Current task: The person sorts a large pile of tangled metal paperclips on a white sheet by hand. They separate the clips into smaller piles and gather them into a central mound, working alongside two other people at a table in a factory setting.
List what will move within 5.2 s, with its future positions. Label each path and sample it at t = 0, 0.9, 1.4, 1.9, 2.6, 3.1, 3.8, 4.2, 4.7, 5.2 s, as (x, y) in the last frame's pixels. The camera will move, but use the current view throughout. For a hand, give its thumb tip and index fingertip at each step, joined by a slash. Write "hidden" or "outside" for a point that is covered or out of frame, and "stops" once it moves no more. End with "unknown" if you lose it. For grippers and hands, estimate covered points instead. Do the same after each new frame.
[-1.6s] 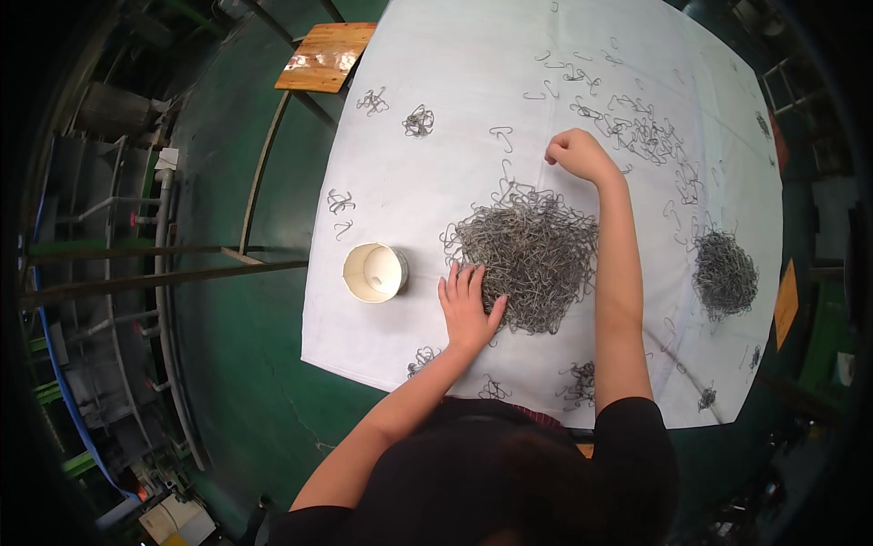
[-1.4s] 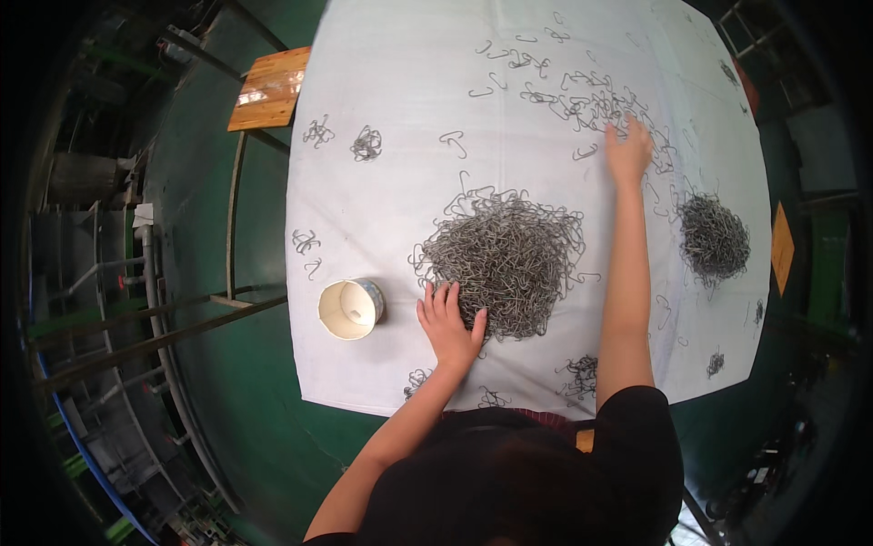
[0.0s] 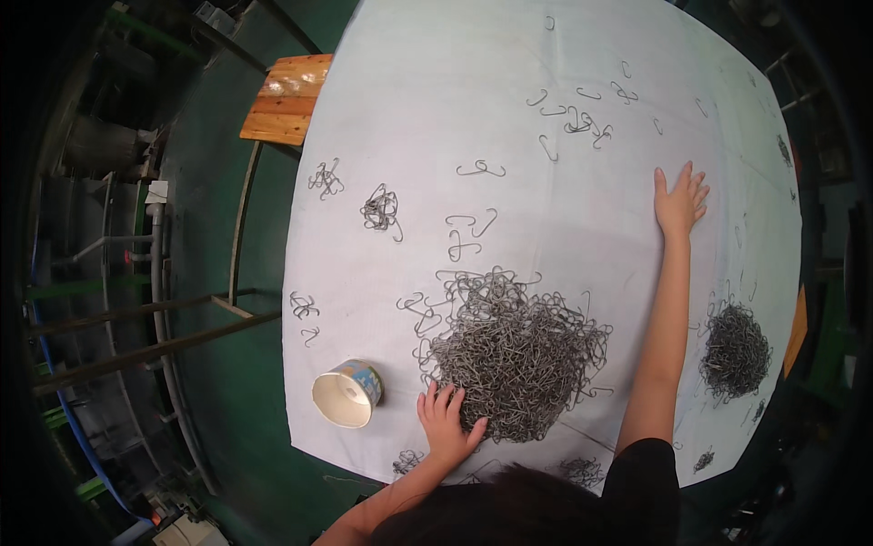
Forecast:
smaller tangled clump of metal clips: (735, 351) (735, 351) (735, 351) (735, 351) (735, 351) (735, 351) (735, 351) (735, 351) (733, 329) (720, 345)
left hand: (485, 419)/(461, 392) (484, 431)/(451, 402) (433, 425)/(400, 397) (439, 367)/(411, 333) (436, 361)/(405, 340) (479, 381)/(462, 332) (488, 421)/(466, 367) (495, 416)/(476, 371) (488, 414)/(472, 379) (490, 408)/(488, 379)
right hand: (648, 160)/(685, 152) (508, 261)/(491, 217) (714, 207)/(739, 212) (618, 234)/(630, 201) (523, 165)/(514, 122) (478, 349)/(472, 315) (640, 304)/(649, 285) (568, 363)/(608, 332) (729, 346)/(762, 333) (708, 361)/(732, 365)

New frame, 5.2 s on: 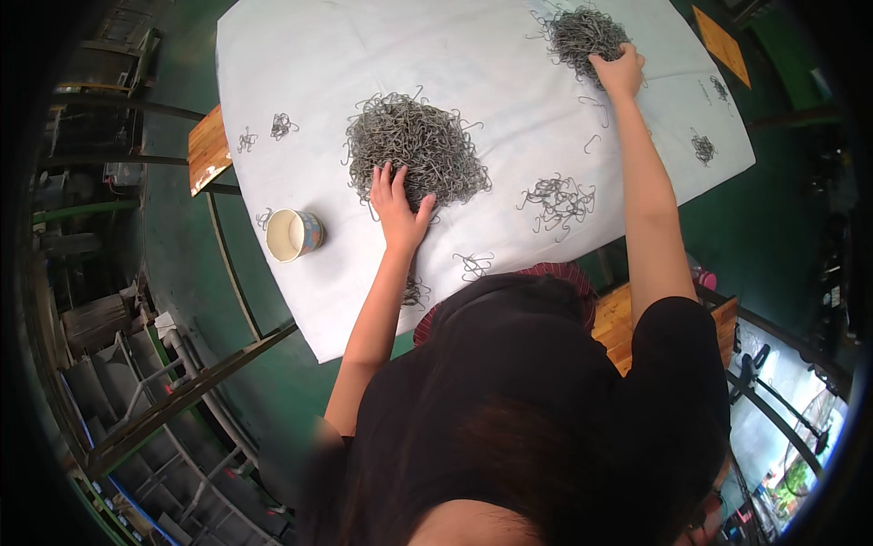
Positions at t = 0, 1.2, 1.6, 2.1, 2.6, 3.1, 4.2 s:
smaller tangled clump of metal clips: (587, 40) (616, 19) outside (512, 27) (499, 38) stops
left hand: (432, 196)/(403, 167) (425, 198)/(401, 176) (429, 206)/(405, 182) (420, 204)/(399, 183) (426, 217)/(394, 195) (425, 222)/(392, 203) (414, 197)/(390, 177)
right hand: (591, 56)/(618, 46) (625, 18)/(645, 33) outside/(671, 3) (528, 32)/(548, 22) (600, 31)/(632, 29) (556, 2)/outside (592, 63)/(612, 64)

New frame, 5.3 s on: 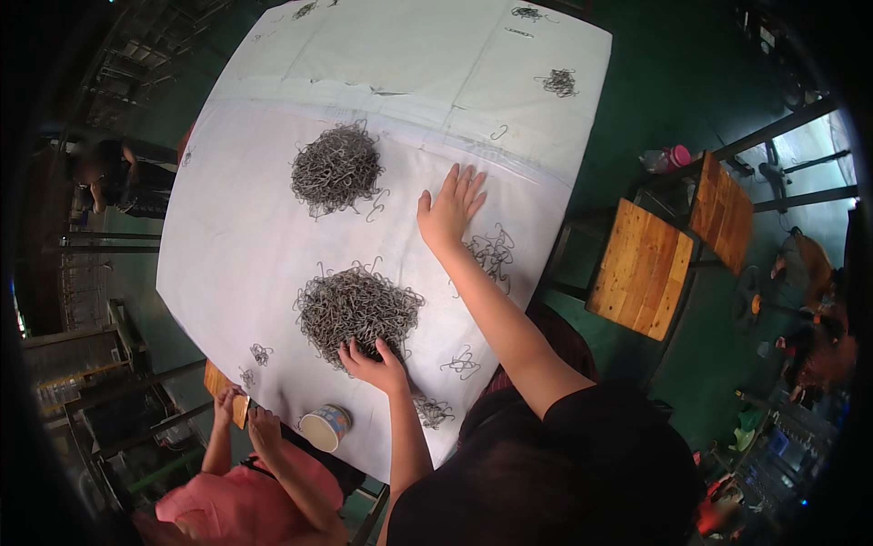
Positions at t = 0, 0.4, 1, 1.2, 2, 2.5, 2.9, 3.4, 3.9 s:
right hand: (420, 196)/(445, 165) (457, 144)/(482, 122) (402, 213)/(391, 179) (399, 217)/(383, 191) (374, 236)/(367, 205) (375, 241)/(368, 220) (384, 241)/(375, 226) stops

